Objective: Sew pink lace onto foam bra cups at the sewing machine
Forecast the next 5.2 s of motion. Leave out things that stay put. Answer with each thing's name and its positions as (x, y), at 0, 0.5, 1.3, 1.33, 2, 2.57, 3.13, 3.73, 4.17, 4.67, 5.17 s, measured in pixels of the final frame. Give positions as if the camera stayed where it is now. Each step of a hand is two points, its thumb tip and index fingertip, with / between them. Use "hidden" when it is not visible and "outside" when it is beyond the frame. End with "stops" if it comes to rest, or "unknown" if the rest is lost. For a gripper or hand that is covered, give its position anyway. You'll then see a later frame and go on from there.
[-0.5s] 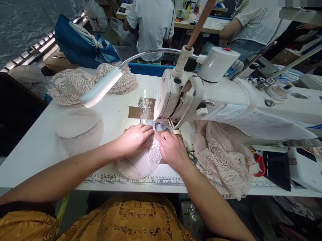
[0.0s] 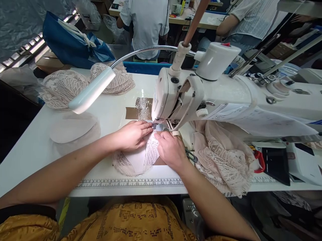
pink lace foam bra cup: (136, 151) (132, 146) (131, 146) (131, 146) (131, 146) (131, 145) (131, 146) (132, 130) (132, 127) (131, 123) (133, 145)
left hand: (146, 140)/(153, 129) (143, 147)/(151, 142) (146, 148)/(144, 150) (146, 148)/(144, 150) (151, 156)/(155, 150) (151, 154)/(154, 148) (145, 148)/(152, 141) (143, 133)/(153, 128) (145, 136)/(154, 134) (146, 129)/(154, 127) unknown
right hand: (161, 142)/(154, 134) (166, 142)/(158, 138) (164, 159)/(156, 153) (164, 159)/(155, 153) (163, 159)/(155, 155) (166, 156)/(156, 149) (165, 156)/(157, 151) (161, 144)/(153, 140) (161, 142)/(153, 135) stops

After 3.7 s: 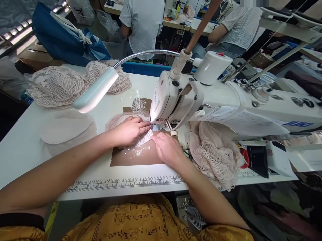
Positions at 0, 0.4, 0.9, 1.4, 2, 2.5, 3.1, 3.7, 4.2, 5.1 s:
pink lace foam bra cup: (130, 130) (129, 127) (129, 123) (131, 145) (132, 147) (132, 142) (132, 140) (134, 134) (133, 130) (132, 128)
right hand: (159, 143)/(151, 140) (158, 141)/(150, 135) (158, 139)/(150, 132) (158, 139)/(151, 133) (156, 140)/(151, 137) (158, 140)/(152, 136) (156, 140)/(151, 134) (156, 138)/(151, 132) (157, 139)/(151, 133) (156, 140)/(150, 134)

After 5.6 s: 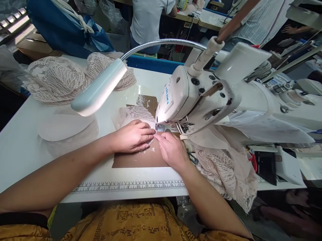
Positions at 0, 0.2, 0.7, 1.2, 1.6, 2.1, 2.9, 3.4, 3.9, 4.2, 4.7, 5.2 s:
pink lace foam bra cup: (135, 127) (135, 127) (135, 127) (135, 128) (136, 127) (135, 128) (134, 128) (133, 127) (133, 128) (132, 128) (132, 123) (128, 117)
left hand: (150, 146)/(155, 139) (149, 145)/(154, 140) (150, 142)/(156, 135) (150, 146)/(152, 137) (148, 148)/(144, 145) (148, 149)/(149, 146) (153, 145)/(156, 141) (153, 141)/(156, 133) (150, 144)/(154, 139) (152, 144)/(155, 141) (151, 135)/(156, 130) (144, 123)/(149, 119)
right hand: (162, 141)/(154, 134) (161, 141)/(154, 135) (163, 140)/(155, 133) (163, 140)/(156, 134) (160, 143)/(156, 140) (155, 145)/(153, 146) (159, 147)/(153, 144) (160, 143)/(154, 139) (162, 140)/(157, 132) (162, 142)/(155, 136) (162, 140)/(155, 132) (160, 141)/(155, 135)

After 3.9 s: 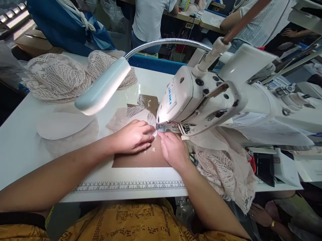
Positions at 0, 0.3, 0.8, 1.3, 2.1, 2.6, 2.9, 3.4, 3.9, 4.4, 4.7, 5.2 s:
pink lace foam bra cup: (133, 127) (132, 127) (133, 123) (128, 116) (118, 110) stops
pink lace foam bra cup: (67, 131) (67, 131) (67, 131) (67, 131) (67, 134) (123, 197) (142, 160) (140, 158) (139, 152) (137, 144) (136, 144) (136, 140)
left hand: (151, 144)/(155, 139) (152, 144)/(155, 141) (152, 135)/(156, 130) (144, 123)/(149, 119) (79, 110)/(68, 108) (124, 164)/(135, 147) (144, 138)/(148, 128) (153, 147)/(156, 139) (152, 145)/(156, 129) (146, 140)/(155, 133) (153, 145)/(155, 138) (151, 138)/(154, 132)
right hand: (163, 140)/(157, 132) (162, 142)/(155, 137) (163, 140)/(156, 132) (161, 141)/(155, 135) (160, 143)/(155, 137) (164, 141)/(158, 138) (160, 147)/(158, 150) (157, 145)/(155, 138) (157, 142)/(156, 133) (165, 139)/(158, 133) (163, 141)/(155, 138) (164, 140)/(155, 132)

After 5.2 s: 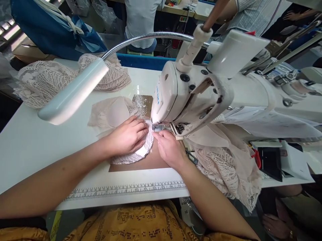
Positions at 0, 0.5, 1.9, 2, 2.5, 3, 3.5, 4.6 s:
pink lace foam bra cup: (132, 142) (132, 141) (135, 135) (135, 134) (134, 132) (134, 130) stops
left hand: (146, 140)/(150, 133) (147, 145)/(155, 140) (148, 138)/(154, 131) (148, 138)/(153, 130) (145, 144)/(151, 134) (146, 142)/(152, 137) (148, 143)/(154, 133) (148, 141)/(154, 134)
right hand: (160, 140)/(151, 132) (160, 140)/(152, 134) (160, 140)/(152, 134) (159, 140)/(152, 134) (160, 141)/(151, 135) (159, 141)/(151, 136) (160, 140)/(153, 133) (159, 148)/(152, 146)

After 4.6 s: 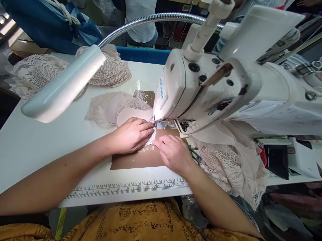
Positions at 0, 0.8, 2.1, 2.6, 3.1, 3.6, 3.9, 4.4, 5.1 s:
pink lace foam bra cup: (135, 125) (134, 119) (133, 134) (133, 132) (134, 130) (135, 127) (135, 126) (132, 119) (122, 116)
left hand: (150, 138)/(156, 131) (150, 133)/(155, 128) (153, 139)/(155, 132) (151, 139)/(153, 133) (151, 139)/(155, 132) (150, 140)/(155, 135) (150, 138)/(155, 132) (147, 129)/(151, 122) (140, 127)/(141, 119)
right hand: (161, 146)/(153, 144) (162, 137)/(154, 129) (161, 141)/(154, 136) (162, 148)/(155, 146) (162, 147)/(156, 146) (162, 145)/(155, 141) (163, 143)/(155, 137) (162, 140)/(154, 131) (159, 140)/(154, 133)

